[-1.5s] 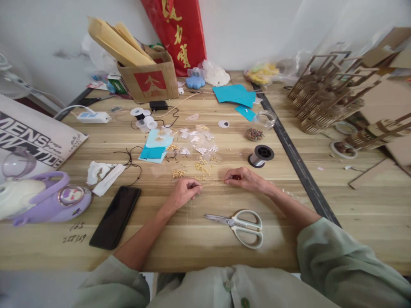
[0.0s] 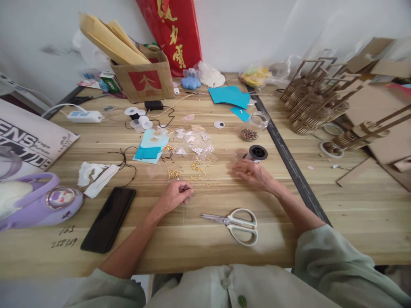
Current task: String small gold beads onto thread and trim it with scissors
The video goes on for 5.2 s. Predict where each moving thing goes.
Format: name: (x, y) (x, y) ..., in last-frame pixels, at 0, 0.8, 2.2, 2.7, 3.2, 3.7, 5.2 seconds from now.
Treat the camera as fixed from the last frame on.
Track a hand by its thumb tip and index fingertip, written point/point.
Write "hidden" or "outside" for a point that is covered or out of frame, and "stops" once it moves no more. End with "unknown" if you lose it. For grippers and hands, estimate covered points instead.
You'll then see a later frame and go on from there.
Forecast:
clear thread with gold beads: (209, 184) (208, 185) (209, 185) (209, 185) (209, 185) (194, 189) (194, 189)
right hand: (237, 173)/(234, 171) (221, 184)/(223, 187) (223, 183)/(225, 186) (224, 183)/(225, 185) (223, 185)/(222, 185) (202, 212)/(192, 192) (203, 212)/(193, 191)

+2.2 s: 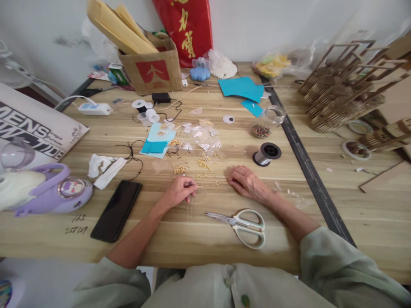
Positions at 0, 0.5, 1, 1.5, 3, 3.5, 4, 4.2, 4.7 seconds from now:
clear thread with gold beads: (215, 183) (215, 183) (215, 183) (200, 186) (199, 187) (210, 184) (211, 184) stops
right hand: (230, 182)/(231, 184) (231, 182)/(232, 184) (230, 184)/(228, 184) (207, 211)/(197, 190) (208, 211)/(198, 188) (224, 183)/(223, 184) (229, 181)/(229, 184) (229, 181)/(230, 185) (232, 180)/(231, 179)

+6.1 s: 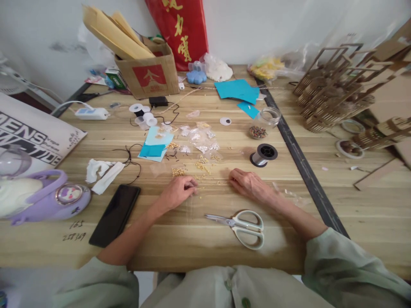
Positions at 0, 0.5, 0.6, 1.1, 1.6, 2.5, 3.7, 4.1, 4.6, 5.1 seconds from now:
left hand: (194, 189)/(197, 189) (198, 189)/(199, 194) (198, 190)/(198, 194) (198, 191)/(196, 194) (197, 190)/(194, 194) (192, 190)/(191, 192) (205, 189)/(206, 191) stops

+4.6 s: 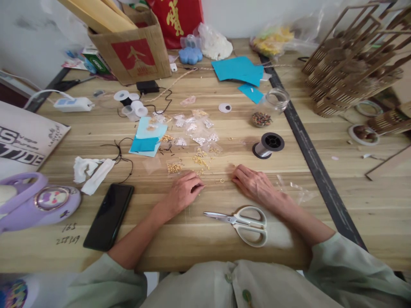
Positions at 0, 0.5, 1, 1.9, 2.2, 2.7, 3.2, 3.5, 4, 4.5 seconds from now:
left hand: (203, 186)/(203, 188) (201, 186)/(202, 189) (200, 186)/(202, 188) (203, 185)/(203, 187) (202, 185)/(202, 188) (195, 190)/(196, 191) (192, 189)/(193, 191) (192, 190)/(193, 193) (198, 195)/(199, 199) (201, 193)/(201, 197)
right hand: (234, 178)/(236, 181) (235, 178)/(237, 181) (234, 178)/(236, 181) (234, 178)/(236, 181) (235, 178)/(236, 181) (236, 179)/(238, 181) (237, 178)/(238, 181) (238, 179)/(238, 181) (237, 180)/(240, 179) (223, 194)/(224, 194)

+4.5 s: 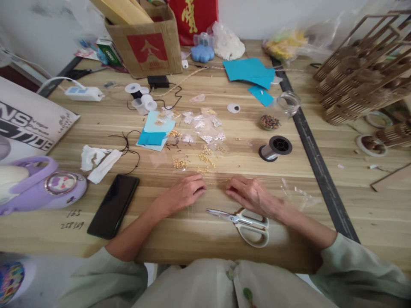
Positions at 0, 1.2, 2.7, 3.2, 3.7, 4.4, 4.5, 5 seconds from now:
clear thread with gold beads: (223, 184) (213, 180) stops
left hand: (206, 189)/(206, 194) (208, 180)/(210, 180) (217, 180)/(211, 180) (217, 180)/(213, 185) (216, 181)/(212, 181) (217, 182)/(213, 182) stops
right hand: (229, 192)/(229, 192) (220, 180)/(218, 183) stops

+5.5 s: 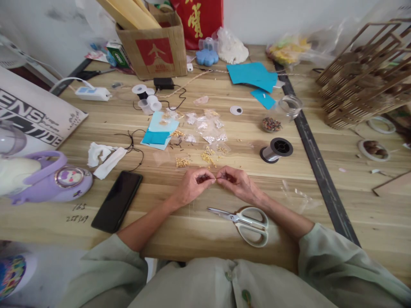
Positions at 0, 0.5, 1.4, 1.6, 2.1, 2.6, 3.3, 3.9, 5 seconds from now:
clear thread with gold beads: (216, 179) (216, 181) (221, 180) (222, 180) (220, 181) (225, 179) (227, 179) (225, 178) (221, 181)
left hand: (216, 181)/(214, 183) (215, 180)/(214, 182) (204, 186)/(203, 187) (200, 187)/(201, 185) (195, 191)/(195, 194) (221, 183)/(219, 186) (222, 180)/(221, 183) (220, 181)/(220, 183) (216, 175)/(217, 175)
right hand: (217, 181)/(218, 182) (217, 184)/(216, 185) (235, 178)/(235, 180) (241, 177)/(242, 179) (241, 179)/(237, 181) (236, 178)/(235, 180) (236, 181)/(237, 182) (240, 183)/(240, 185) (236, 196)/(234, 198)

